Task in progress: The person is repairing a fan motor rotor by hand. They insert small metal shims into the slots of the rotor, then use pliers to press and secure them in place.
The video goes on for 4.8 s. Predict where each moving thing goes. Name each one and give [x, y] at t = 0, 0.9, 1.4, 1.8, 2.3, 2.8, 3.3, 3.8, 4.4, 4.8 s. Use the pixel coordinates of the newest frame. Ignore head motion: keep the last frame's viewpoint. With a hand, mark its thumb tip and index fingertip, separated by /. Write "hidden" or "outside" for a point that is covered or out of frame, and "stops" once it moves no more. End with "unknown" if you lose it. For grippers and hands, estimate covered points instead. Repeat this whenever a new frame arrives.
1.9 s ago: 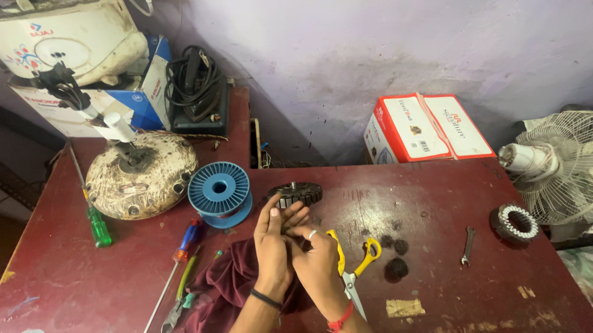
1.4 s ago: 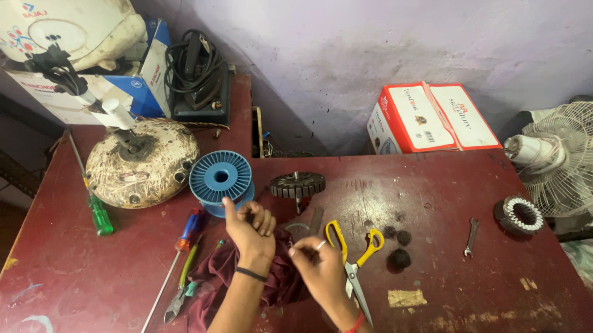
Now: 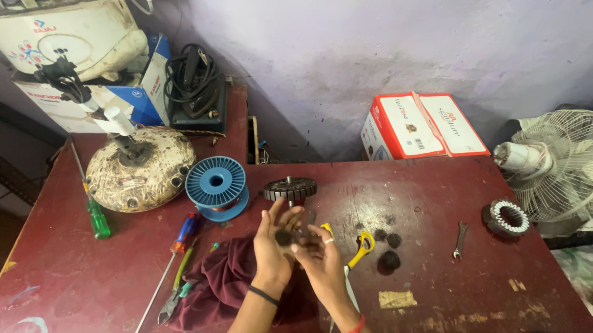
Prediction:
maroon cloth: [222, 285] [262, 298] [277, 281] [268, 273] [279, 273] [270, 291] [255, 278] [265, 281] [216, 264] [216, 264]
dark ball of scrap wire: [284, 238] [317, 213] [317, 213] [317, 213] [317, 213] [317, 213] [317, 213] [317, 213] [314, 217] [317, 222]
left hand: [263, 213]/[284, 200] [210, 206]/[247, 188] [223, 231]/[279, 219] [235, 218]/[290, 207] [251, 227]/[281, 226] [285, 272]/[282, 244] [242, 241]/[261, 242] [261, 257]/[271, 245] [274, 219]/[272, 212] [295, 216]/[289, 204]
right hand: [294, 248]/[305, 231] [282, 283]/[281, 269] [272, 241]/[272, 225] [266, 259]/[269, 244] [276, 237]/[279, 223] [287, 253]/[269, 254] [247, 297]/[267, 254] [265, 239]/[265, 232] [309, 218]/[315, 205] [313, 227]/[317, 214]

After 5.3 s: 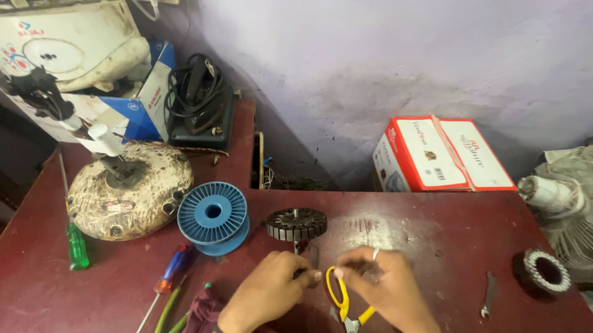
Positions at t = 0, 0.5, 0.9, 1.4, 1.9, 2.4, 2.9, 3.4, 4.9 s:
dark ball of scrap wire: [300, 274] [277, 255] [259, 243] [251, 236] [270, 241] [270, 240] [258, 249] [242, 260] hidden
left hand: [317, 275]/[311, 281] [298, 257]/[290, 261] [282, 233]/[278, 235] [242, 209]/[253, 223] [288, 229]/[287, 241] [266, 218]/[286, 211] [259, 212]/[269, 199] [242, 232]/[256, 214] [248, 217]/[256, 208]
right hand: [337, 276]/[336, 260] [314, 243]/[310, 233] [316, 247]/[309, 239] [296, 251]/[295, 246] [292, 281]/[298, 271] [317, 260]/[317, 254] [305, 248]/[307, 247] [312, 240]/[314, 239] [312, 240]/[313, 239]

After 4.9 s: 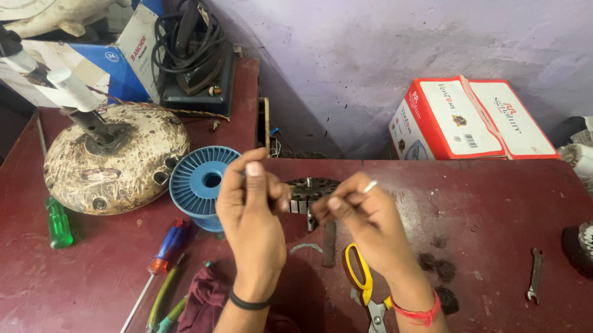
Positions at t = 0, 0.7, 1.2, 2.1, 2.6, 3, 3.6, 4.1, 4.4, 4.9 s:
dark ball of scrap wire: hidden hidden hidden hidden hidden [245, 200] [232, 200] [248, 193] [253, 193] [249, 198]
left hand: [255, 168]/[265, 158] [302, 186]/[306, 203] [300, 244]/[284, 248] [263, 182]/[239, 216] [247, 193]/[228, 206] [233, 188]/[225, 189] [227, 179]/[237, 173] [241, 163]/[258, 154] [248, 163]/[261, 148] [257, 176]/[262, 178]
right hand: [332, 201]/[333, 201] [326, 207]/[333, 174] [315, 230]/[314, 212] [306, 217]/[309, 205] [336, 211]/[337, 205] [316, 203]/[315, 202] [319, 228]/[320, 222] [314, 238]/[315, 237] [336, 240]/[334, 238] [341, 236]/[338, 232]

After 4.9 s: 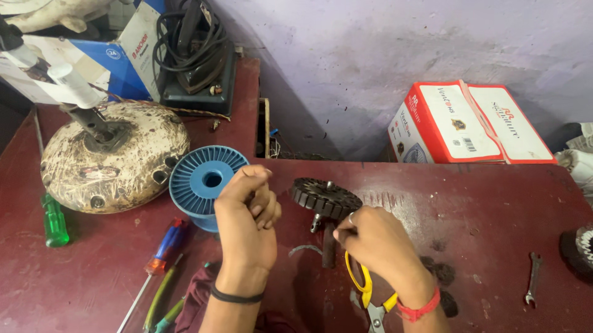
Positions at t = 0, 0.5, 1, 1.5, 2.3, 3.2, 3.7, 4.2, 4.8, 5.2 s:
black slotted motor rotor with shaft: [326, 199] [309, 197] [316, 196] [324, 194] [316, 195] [311, 193] [311, 193] [311, 193] [311, 193] [329, 198]
dark ball of scrap wire: [250, 199] [278, 175] [307, 154] hidden hidden hidden [269, 182] [262, 180] hidden hidden
left hand: [258, 176]/[263, 178] [292, 183]/[300, 162] [322, 163]/[332, 149] [312, 197]/[312, 188] [295, 174]/[291, 179] [264, 182]/[263, 198] [260, 168]/[263, 168] [251, 159]/[263, 177] [266, 156]/[271, 166] [322, 185]/[323, 179]
right hand: [341, 237]/[339, 233] [323, 228]/[317, 221] [335, 230]/[332, 227] [334, 235]/[330, 228] [347, 232]/[344, 224] [343, 217]/[345, 215] [359, 186]/[357, 188] [328, 204]/[326, 207] [322, 232]/[327, 231] [329, 228]/[333, 229]

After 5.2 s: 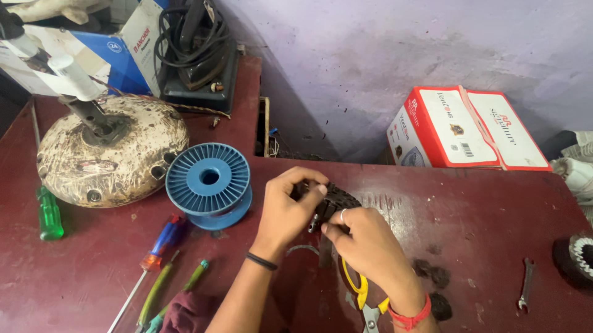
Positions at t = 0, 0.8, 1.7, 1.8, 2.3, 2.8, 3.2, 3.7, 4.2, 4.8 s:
black slotted motor rotor with shaft: [327, 201] [315, 197] [314, 198] [314, 196] [310, 194] [310, 194] [310, 194] [310, 194] [310, 194] [316, 199]
dark ball of scrap wire: hidden [283, 186] [284, 187] [288, 189] hidden hidden hidden hidden hidden [485, 228]
left hand: [321, 187]/[322, 181] [303, 183]/[300, 181] [300, 184]/[298, 179] [304, 182]/[303, 177] [281, 177]/[277, 194] [290, 167]/[295, 187] [316, 189]/[323, 167] [269, 155]/[288, 186] [352, 194]/[357, 160] [319, 223]/[317, 190]
right hand: [326, 231]/[330, 232] [310, 231]/[308, 234] [336, 230]/[336, 229] [341, 228]/[341, 219] [313, 217]/[311, 203] [321, 207]/[328, 188] [324, 204]/[329, 179] [328, 225]/[327, 190] [355, 196]/[342, 165] [526, 195]/[488, 221]

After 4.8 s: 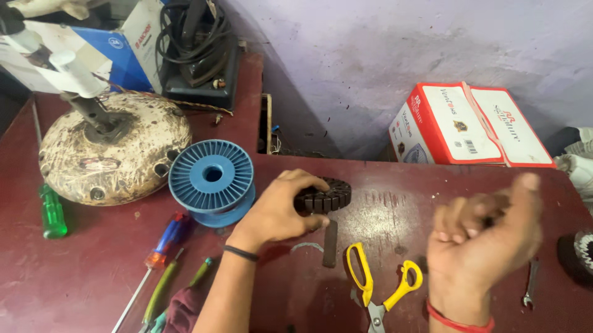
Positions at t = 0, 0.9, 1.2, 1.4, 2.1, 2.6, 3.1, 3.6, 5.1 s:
green-handled pliers: [162, 305] [162, 305] [162, 305] [162, 305] [149, 317] [334, 153] [346, 166] [342, 167] [350, 172]
dark ball of scrap wire: [489, 221] [443, 248] [433, 254] stops
left hand: [322, 219]/[320, 186] [319, 211]/[322, 192] [322, 218]/[322, 194] [320, 215]/[322, 192] [315, 214]/[314, 194] [315, 212]/[313, 196] [316, 212]/[313, 196] [315, 214]/[313, 196] [318, 213]/[308, 197]
right hand: [529, 188]/[491, 215] [403, 247]/[411, 244] [344, 266]/[348, 259] [230, 315]/[218, 294] [170, 303]/[158, 301] [366, 164]/[335, 144] [372, 151]/[348, 142] [360, 149]/[345, 145] [380, 161]/[382, 156]

